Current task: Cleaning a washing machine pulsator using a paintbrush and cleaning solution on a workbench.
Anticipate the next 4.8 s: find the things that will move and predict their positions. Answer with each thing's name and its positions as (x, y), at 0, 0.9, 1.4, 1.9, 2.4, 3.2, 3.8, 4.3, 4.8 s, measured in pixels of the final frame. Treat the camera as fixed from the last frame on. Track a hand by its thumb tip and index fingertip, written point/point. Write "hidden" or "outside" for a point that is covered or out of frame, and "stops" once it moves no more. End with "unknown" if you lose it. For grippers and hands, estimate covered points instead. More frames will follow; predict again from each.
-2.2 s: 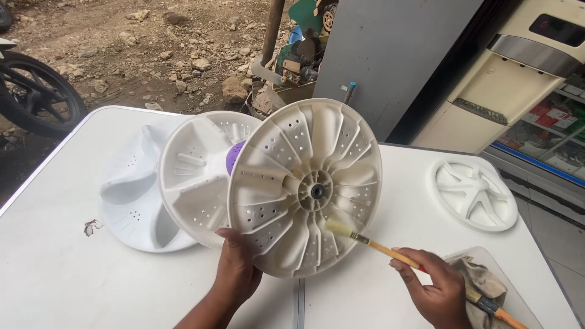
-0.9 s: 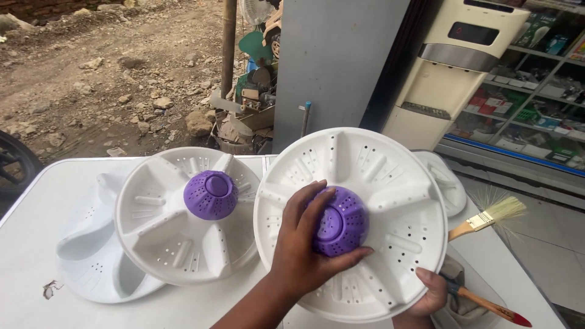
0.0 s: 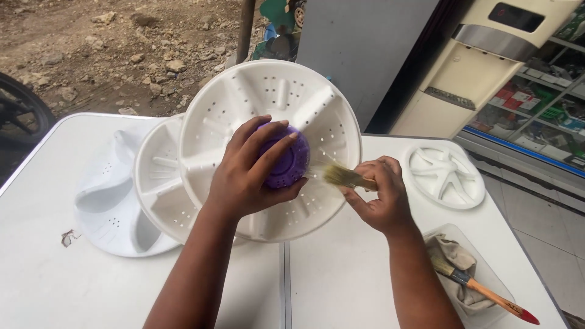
white pulsator with purple cap: (271, 152) (292, 152) (276, 151) (273, 154) (275, 154) (276, 158) (281, 162) (279, 163) (273, 159)
light wooden paintbrush with red tip and shiny ferrule: (367, 183) (407, 168) (383, 175) (363, 188) (369, 178) (359, 194) (360, 177) (363, 195) (360, 206)
left hand: (304, 175)/(293, 136) (319, 187)/(312, 154) (304, 182)/(298, 146) (307, 178)/(302, 147) (310, 184)/(306, 150) (310, 187)/(307, 151) (313, 189)/(310, 155) (309, 189)/(306, 154) (309, 186)/(307, 153)
right hand: (340, 192)/(359, 183) (427, 169)/(438, 173) (395, 187)/(408, 186) (376, 188)/(390, 186) (378, 186)/(387, 186) (377, 189)/(383, 188) (356, 187)/(370, 182) (367, 196)/(371, 186) (363, 198)/(366, 191)

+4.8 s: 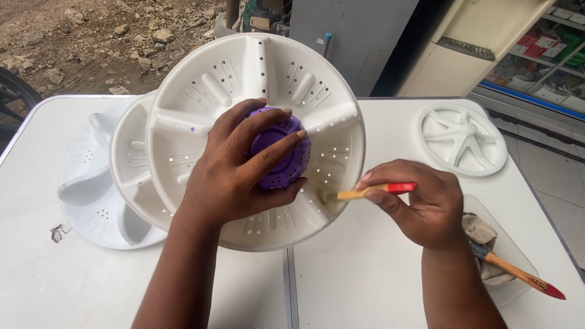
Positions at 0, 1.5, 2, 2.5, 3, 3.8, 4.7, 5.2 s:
white pulsator with purple cap: (259, 143) (254, 138) (256, 141) (256, 144) (243, 144) (220, 137) (206, 126) (197, 128)
light wooden paintbrush with red tip and shiny ferrule: (366, 192) (370, 177) (376, 154) (369, 167) (364, 177) (349, 197) (314, 193) (297, 219)
left hand: (305, 171)/(298, 134) (301, 167)/(297, 133) (307, 169)/(305, 137) (310, 170)/(305, 138) (296, 168)/(292, 136) (287, 161)/(280, 131) (247, 112)/(205, 83) (246, 112)/(205, 84)
right hand: (370, 183)/(372, 173) (383, 156)/(397, 147) (369, 171)/(375, 164) (379, 150)/(388, 145) (374, 170)/(381, 160) (364, 185)/(369, 171) (314, 223)/(321, 213) (305, 233)/(313, 225)

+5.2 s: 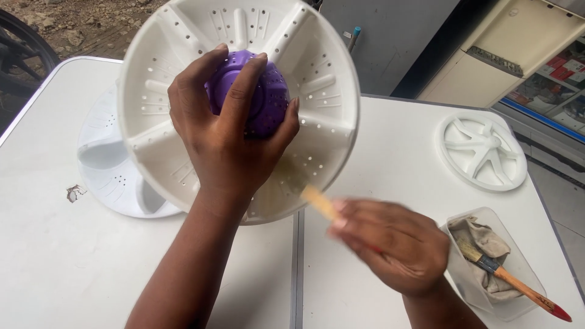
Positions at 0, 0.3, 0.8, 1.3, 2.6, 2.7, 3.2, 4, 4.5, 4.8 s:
white pulsator with purple cap: (240, 103) (247, 102) (252, 105) (254, 106) (251, 101) (250, 101) (250, 100) (248, 101) (253, 102) (253, 102)
light wooden paintbrush with red tip and shiny ferrule: (327, 209) (328, 212) (320, 222) (356, 194) (326, 212) (327, 209) (331, 202) (316, 213) (307, 219) (307, 221)
right hand: (333, 224)/(345, 216) (323, 238)/(334, 229) (320, 241)/(331, 235) (358, 213)/(372, 209) (327, 235)/(339, 232) (325, 236)/(337, 234) (327, 229)/(333, 233) (316, 240)/(317, 240) (316, 249)/(314, 247) (319, 251)/(314, 250)

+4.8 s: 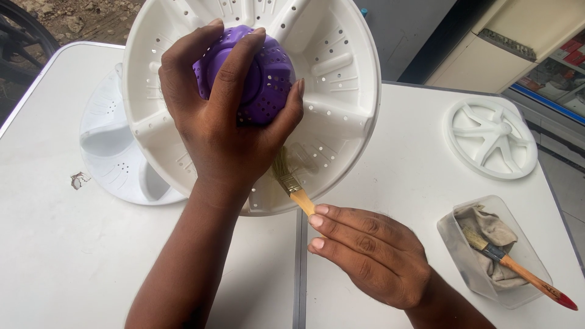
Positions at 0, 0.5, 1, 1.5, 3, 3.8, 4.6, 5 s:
white pulsator with purple cap: (251, 86) (249, 85) (245, 84) (248, 84) (255, 82) (257, 84) (272, 81) (284, 86)
light wooden paintbrush with red tip and shiny ferrule: (309, 209) (337, 185) (333, 186) (303, 211) (484, 157) (481, 164) (392, 175) (406, 194)
left hand: (294, 75)/(257, 35) (293, 73)/(256, 31) (291, 71)/(252, 30) (295, 74)/(259, 34) (305, 83)/(272, 40) (304, 82)/(270, 38) (321, 95)/(302, 60) (340, 141)/(339, 108)
right hand: (321, 241)/(316, 239) (337, 217)/(337, 218) (332, 224)/(329, 226) (313, 242)/(307, 243) (531, 166)/(537, 164) (531, 171)/(533, 170) (382, 197)/(402, 191) (417, 204)/(427, 190)

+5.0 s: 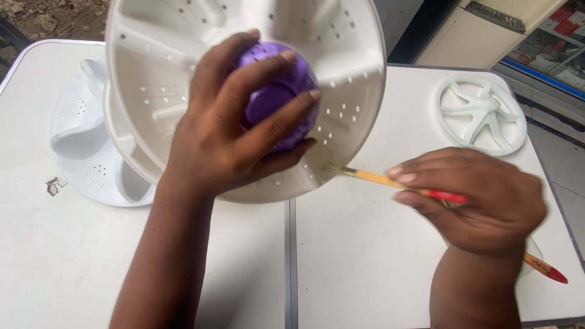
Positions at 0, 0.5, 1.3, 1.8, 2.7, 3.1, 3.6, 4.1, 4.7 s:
white pulsator with purple cap: (250, 73) (292, 73) (285, 58) (293, 53) (301, 53) (311, 57) (308, 60) (306, 55) (289, 62)
light wooden paintbrush with red tip and shiny ferrule: (388, 181) (419, 142) (377, 178) (376, 171) (509, 209) (485, 186) (432, 215) (462, 206) (474, 254)
left hand: (316, 130)/(310, 94) (347, 141)/(357, 145) (339, 136)/(325, 80) (339, 119)/(325, 86) (327, 115)/(318, 87) (333, 120)/(331, 97) (339, 123)/(339, 99) (337, 121)/(327, 87) (318, 96)/(273, 52)
right hand: (400, 191)/(410, 175) (384, 118)/(406, 97) (335, 152)/(357, 155) (341, 144)/(358, 140) (557, 187)/(511, 166) (463, 144)/(474, 115) (397, 170)/(400, 189) (422, 153)/(424, 153) (514, 298)/(551, 288)

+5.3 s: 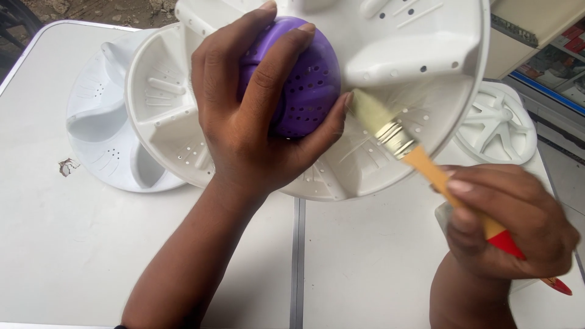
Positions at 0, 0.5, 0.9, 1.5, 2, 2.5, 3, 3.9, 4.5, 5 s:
white pulsator with purple cap: (322, 59) (314, 59) (305, 55) (306, 53) (306, 54) (299, 53) (300, 53) (308, 57) (309, 57) (298, 55)
light wooden paintbrush with red tip and shiny ferrule: (439, 178) (413, 187) (426, 158) (427, 152) (394, 170) (405, 155) (416, 157) (391, 181) (388, 174) (405, 153)
left hand: (344, 83)/(302, 31) (341, 82)/(305, 33) (338, 79)/(300, 34) (338, 81)/(304, 38) (340, 85)/(313, 44) (337, 79)/(305, 40) (338, 82)/(311, 42) (343, 87)/(317, 46) stops
right hand: (459, 205)/(460, 188) (426, 195)/(425, 190) (422, 179)/(426, 168) (408, 178)/(420, 161) (388, 193)/(394, 171) (397, 184)/(408, 163) (406, 185)/(414, 172) (399, 199)/(401, 177) (390, 198)/(394, 178) (396, 187)/(401, 165)

